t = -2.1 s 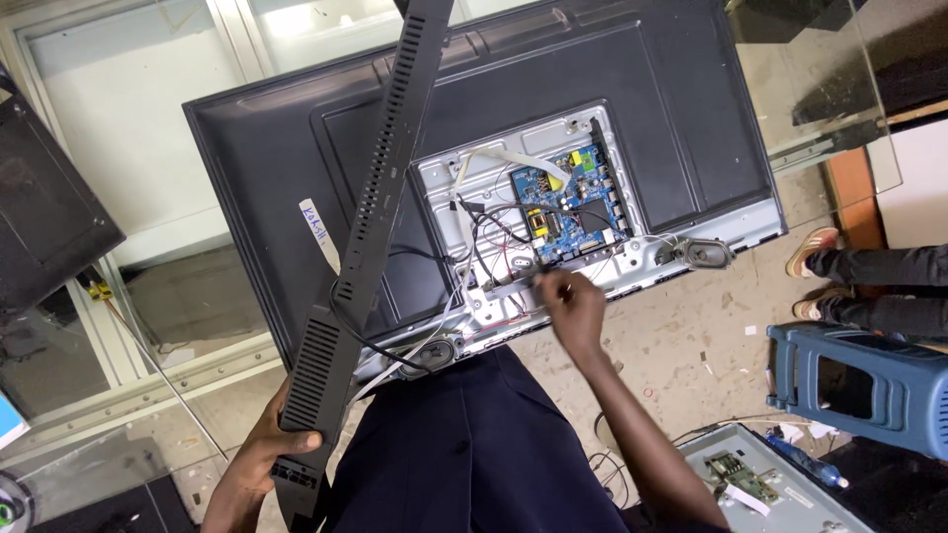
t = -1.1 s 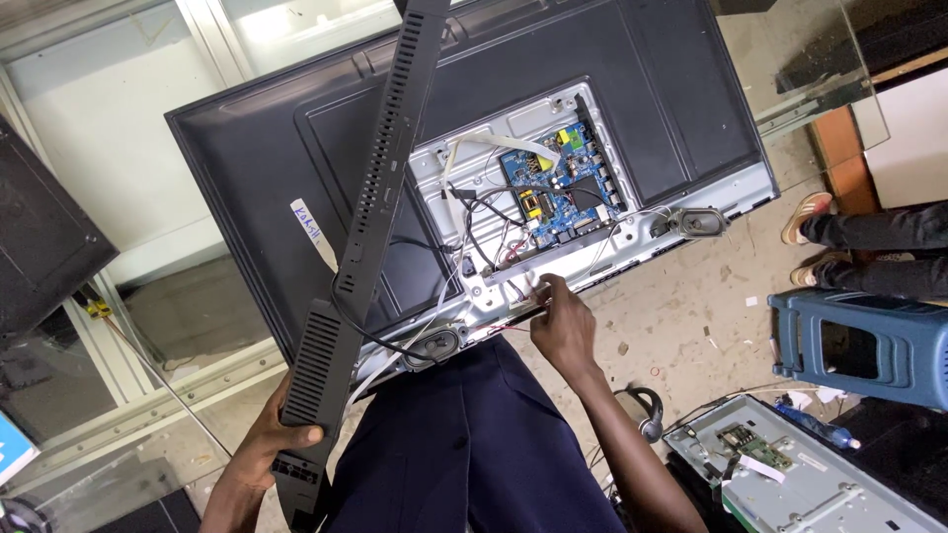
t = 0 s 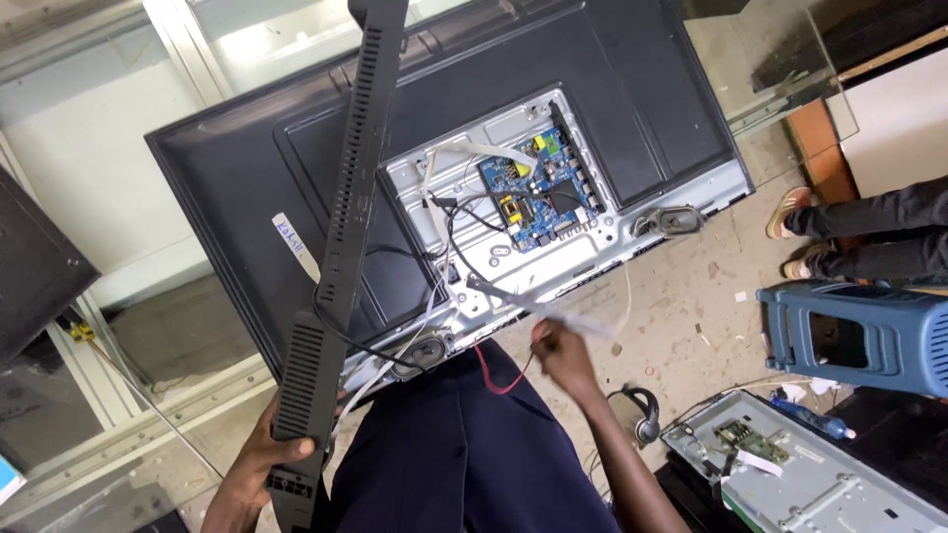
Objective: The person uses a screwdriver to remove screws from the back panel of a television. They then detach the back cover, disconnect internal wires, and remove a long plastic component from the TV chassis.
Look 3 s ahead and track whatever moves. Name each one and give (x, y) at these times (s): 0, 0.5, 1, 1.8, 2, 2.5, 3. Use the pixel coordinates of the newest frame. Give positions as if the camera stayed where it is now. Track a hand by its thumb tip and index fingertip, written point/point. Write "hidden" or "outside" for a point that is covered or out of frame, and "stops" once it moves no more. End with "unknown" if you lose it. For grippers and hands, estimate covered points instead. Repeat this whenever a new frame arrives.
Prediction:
long black vented plastic cover: (353, 192) (367, 201) (392, 202) (433, 222) (413, 218) (409, 241) (423, 234)
black power cord: (367, 351) (367, 351) (376, 356) (390, 411) (395, 434) (433, 483) (446, 466)
narrow black port bracket strip: (541, 308) (532, 311) (543, 300) (519, 306) (526, 318) stops
red and white speaker wires: (536, 343) (547, 333) (542, 337) (554, 371) (563, 383) (577, 380) (587, 377)
left hand: (310, 443)/(321, 382) (310, 444)/(320, 379) (317, 447)/(312, 377) (323, 501)/(314, 411) outside/(334, 434) outside/(400, 490) outside/(377, 486)
right hand: (536, 345)/(535, 348) (555, 361)/(546, 345) (552, 321)/(549, 321) (559, 368)/(548, 344) (558, 384)/(547, 377) (593, 370)/(590, 385) (593, 377)/(589, 369)

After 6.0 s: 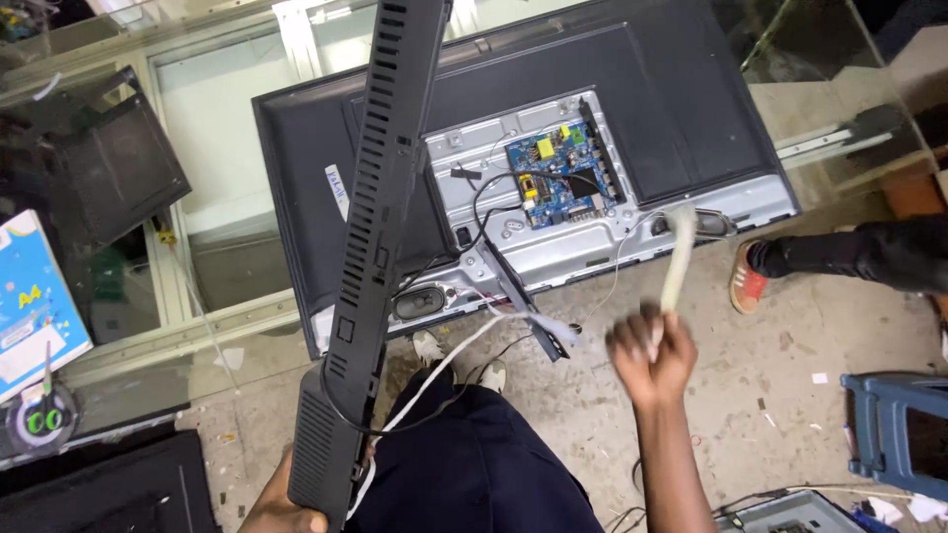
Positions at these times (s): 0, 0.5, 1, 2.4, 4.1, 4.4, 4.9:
long black vented plastic cover: hidden (433, 211) (391, 238) (321, 177) (338, 157) (362, 145) (377, 168)
white flat ribbon cable: (551, 326) (492, 385) (516, 377) (362, 363) (347, 397) (323, 409) (282, 397)
black power cord: hidden (415, 449) (397, 446) (276, 329) hidden hidden hidden
right hand: (670, 311)/(657, 329) (559, 361)/(533, 366) (591, 334)/(567, 324) (362, 351)/(358, 323) (349, 370)/(352, 351) (328, 377)/(321, 361) (247, 366)/(265, 354)

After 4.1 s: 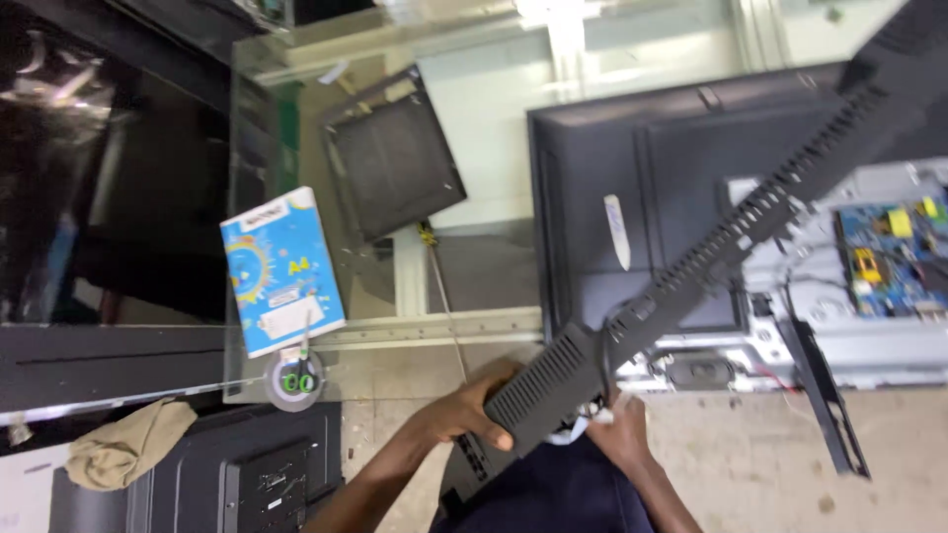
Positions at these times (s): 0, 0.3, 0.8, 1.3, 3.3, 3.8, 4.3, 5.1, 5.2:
long black vented plastic cover: (748, 222) (788, 211) (779, 241) (773, 262) hidden hidden (691, 226) (275, 309) (228, 307)
white flat ribbon cable: (570, 434) (570, 450) (589, 451) (584, 491) hidden hidden (556, 431) (347, 522) (322, 499)
black power cord: hidden hidden hidden (574, 411) (573, 365) (580, 369) (537, 439) (355, 406) (321, 400)
right hand: (586, 410)/(590, 390) (589, 422)/(584, 404) (570, 416)/(580, 404) (565, 476)/(584, 442) (831, 301)/(812, 289) (837, 287)/(835, 283) (863, 389)/(861, 392) (441, 445)/(444, 432) (393, 436)/(397, 425)

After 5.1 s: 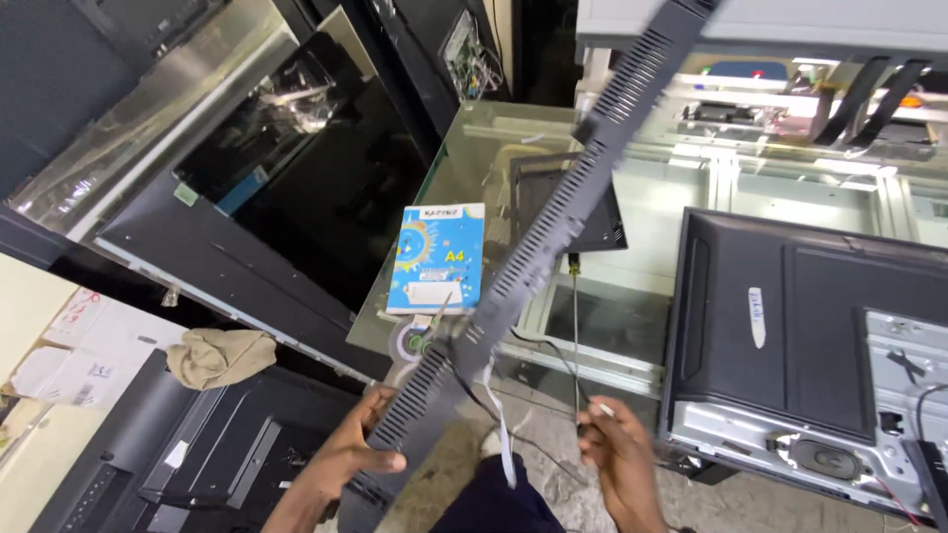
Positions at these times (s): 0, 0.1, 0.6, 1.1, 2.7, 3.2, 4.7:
long black vented plastic cover: (551, 230) (505, 225) (445, 212) (451, 206) (470, 192) stops
white flat ribbon cable: (504, 437) (472, 404) (396, 286) (408, 277) hidden hidden hidden
black power cord: (541, 343) (509, 327) (430, 257) (440, 252) (731, 522) (687, 306) (687, 306)
left hand: (402, 458)/(404, 397) (383, 430)/(383, 380) (379, 323)/(366, 300) (408, 306)/(385, 282) (534, 368)/(526, 346) (645, 413)/(654, 397) (842, 482)/(834, 482)
right hand: (594, 410)/(594, 403) (553, 386)/(554, 382) (460, 294)/(461, 298) (466, 300)/(473, 293) outside outside outside

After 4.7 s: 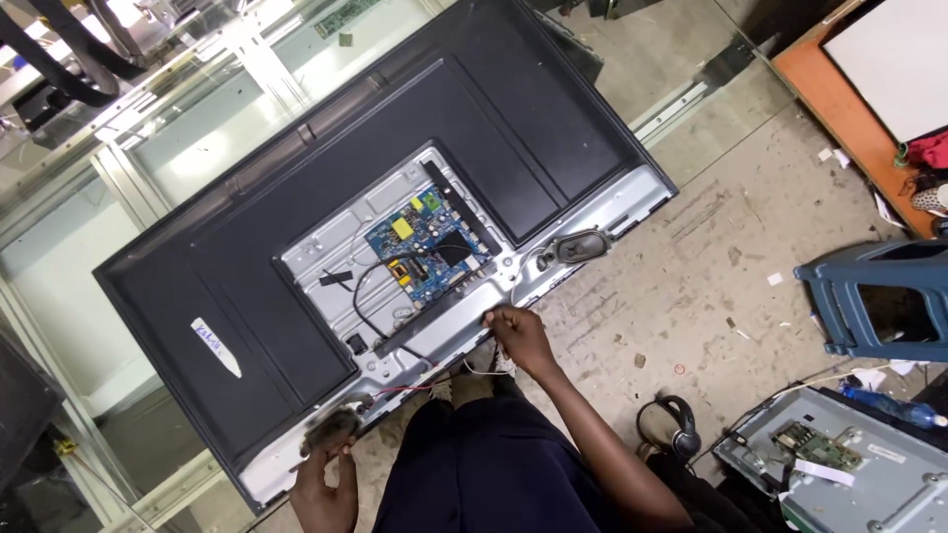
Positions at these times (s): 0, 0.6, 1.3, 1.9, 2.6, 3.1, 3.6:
oval TV speaker: (332, 431) (337, 431) (337, 434) (338, 430) (335, 435) (346, 432) (296, 430)
oval TV speaker: (581, 246) (577, 247) (627, 229) (586, 252) (572, 266) (566, 273) (566, 275)
red and white speaker wires: (462, 370) (472, 366) (468, 347) (449, 365) (445, 375) (435, 376) (414, 413)
left hand: (343, 450)/(345, 449) (373, 444)/(376, 429) (345, 453)/(309, 428) (332, 459)/(320, 419) (332, 458)/(316, 424) (362, 441)/(340, 415) (312, 430)/(296, 415)
right hand: (490, 313)/(488, 332) (596, 241)/(585, 261) (633, 231)/(630, 236) (590, 249)/(583, 259) (577, 263)/(568, 275) (570, 270)/(567, 286) (570, 269)/(563, 282)

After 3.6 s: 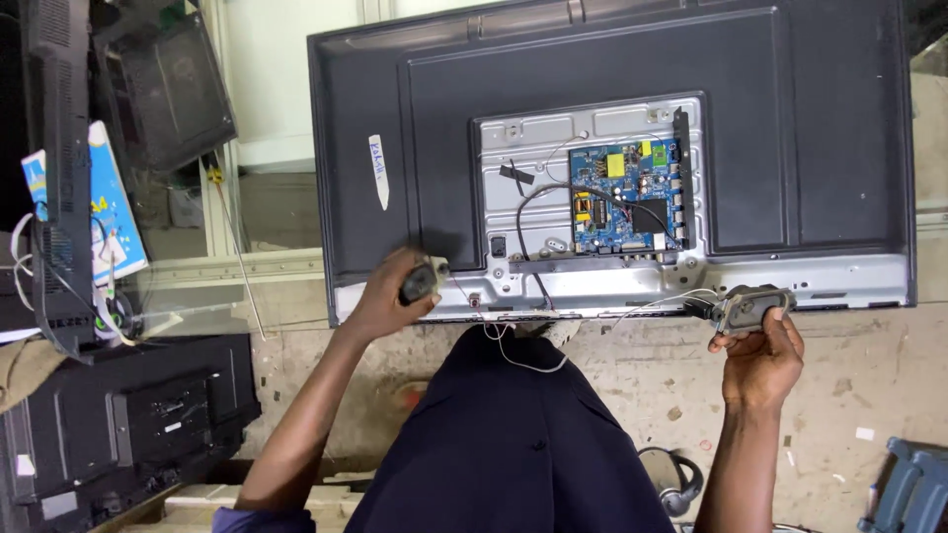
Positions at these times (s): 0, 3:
oval TV speaker: (419, 281) (132, 86)
red and white speaker wires: (533, 338) (95, 166)
left hand: (439, 292)/(428, 270) (167, 116)/(105, 98)
right hand: (769, 308)/(753, 316) (403, 354)/(401, 332)

